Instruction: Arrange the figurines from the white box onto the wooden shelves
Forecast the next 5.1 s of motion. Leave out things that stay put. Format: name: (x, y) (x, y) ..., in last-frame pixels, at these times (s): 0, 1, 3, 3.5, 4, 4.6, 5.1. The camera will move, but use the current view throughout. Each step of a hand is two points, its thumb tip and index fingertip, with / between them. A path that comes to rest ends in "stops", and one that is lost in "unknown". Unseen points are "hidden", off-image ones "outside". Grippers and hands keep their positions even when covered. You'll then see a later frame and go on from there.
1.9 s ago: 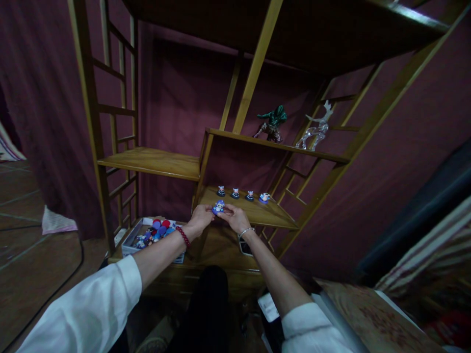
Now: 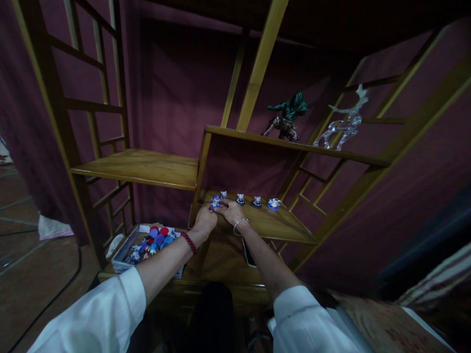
right hand: (214, 210)/(214, 203) (212, 207)/(212, 201) (213, 209)/(213, 200) (218, 210)/(218, 203) (221, 217)/(217, 213) (220, 217)/(215, 212) (218, 203)/(216, 195)

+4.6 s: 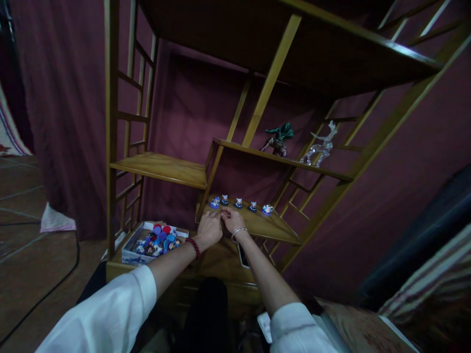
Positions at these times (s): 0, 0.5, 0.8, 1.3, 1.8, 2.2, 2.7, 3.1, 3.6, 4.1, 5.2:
left hand: (218, 223)/(222, 216) (221, 218)/(219, 208) (223, 216)/(219, 209) (223, 217)/(220, 210) (222, 217)/(219, 210) (223, 217)/(219, 210) (223, 217)/(219, 209) (222, 217)/(219, 209) (219, 220)/(220, 215) (214, 227)/(218, 224) (178, 251)/(183, 248)
right hand: (222, 215)/(218, 210) (221, 203)/(219, 197) (218, 202)/(216, 195) (216, 201)/(213, 197) (215, 200)/(213, 201) (215, 201)/(213, 200) (217, 202)/(213, 193) (221, 203)/(220, 195) (222, 211)/(219, 208) (220, 221)/(212, 217) (184, 246)/(177, 240)

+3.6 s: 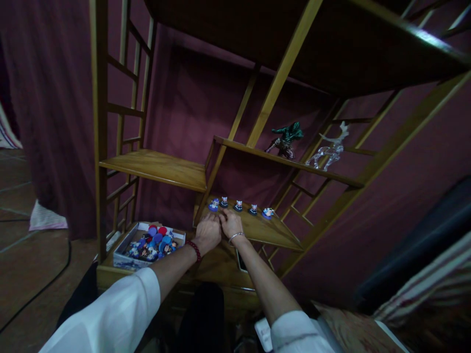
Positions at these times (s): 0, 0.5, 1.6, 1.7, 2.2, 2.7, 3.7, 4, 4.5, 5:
left hand: (218, 225)/(219, 219) (213, 233)/(217, 229) (173, 258)/(179, 254) (169, 260)/(175, 256) (156, 263)/(162, 258) (151, 257)/(154, 257) (135, 244)/(136, 242) (137, 241)/(137, 240) (139, 239)/(138, 239) (133, 244)/(135, 242)
right hand: (222, 215)/(218, 211) (219, 225)/(211, 221) (180, 252)/(173, 245) (175, 255)/(168, 247) (163, 257)/(156, 254) (156, 253)/(150, 253) (151, 249)/(145, 250) stops

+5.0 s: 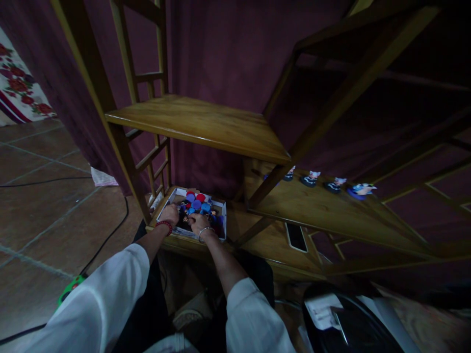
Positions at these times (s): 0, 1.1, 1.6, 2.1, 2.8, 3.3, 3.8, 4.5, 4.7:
small white and black figurine: hidden (190, 212) (190, 212) (192, 215) (190, 217) (189, 219) (190, 221) stops
left hand: (175, 213)/(176, 210) (183, 213)/(185, 212) (184, 216)/(187, 212) (185, 217)/(189, 211) (186, 222)/(191, 213) (187, 222)/(190, 216) (187, 223)/(190, 218) (190, 216)/(192, 217) (192, 214)/(194, 214)

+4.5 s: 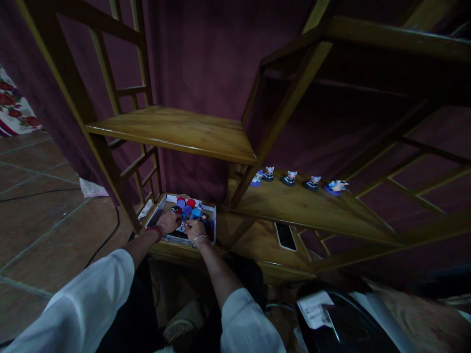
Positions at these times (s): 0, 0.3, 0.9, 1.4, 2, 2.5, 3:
left hand: (179, 222)/(182, 222) (182, 219)/(183, 219) (188, 214)/(187, 217) (193, 211)/(199, 205) (197, 208)/(201, 205) (197, 206)/(200, 204) unknown

